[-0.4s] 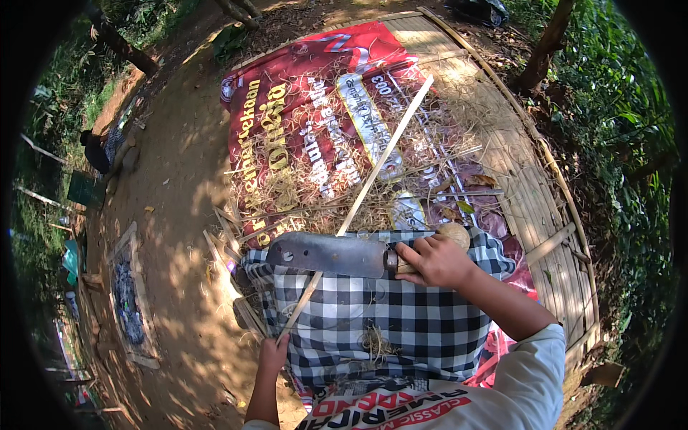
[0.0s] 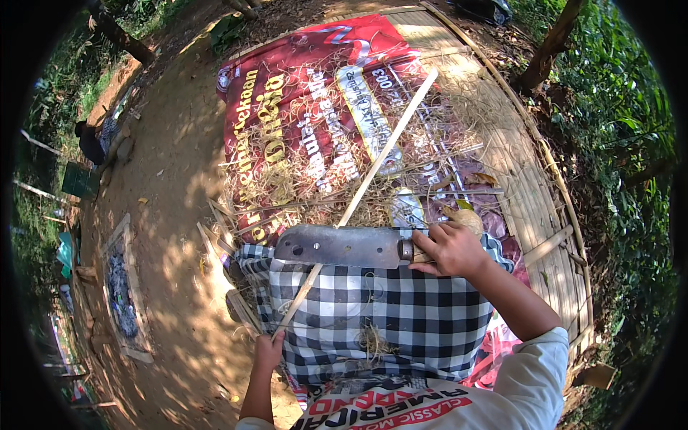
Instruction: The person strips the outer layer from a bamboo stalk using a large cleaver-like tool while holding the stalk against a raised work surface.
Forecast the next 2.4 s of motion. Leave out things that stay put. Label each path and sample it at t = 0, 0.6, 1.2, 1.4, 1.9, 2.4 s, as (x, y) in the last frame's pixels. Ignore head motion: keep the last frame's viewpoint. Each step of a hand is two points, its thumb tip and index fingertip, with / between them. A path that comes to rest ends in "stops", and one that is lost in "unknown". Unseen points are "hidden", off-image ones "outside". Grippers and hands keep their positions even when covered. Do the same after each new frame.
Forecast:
large cleaver with wooden handle: (363, 247) (385, 238) (351, 245) (335, 235) (383, 190) (418, 184)
right hand: (414, 266)/(420, 235) (437, 259)/(443, 227) (403, 275)/(412, 244) (383, 257)/(394, 227) (434, 220)/(442, 187) (469, 216)/(477, 184)

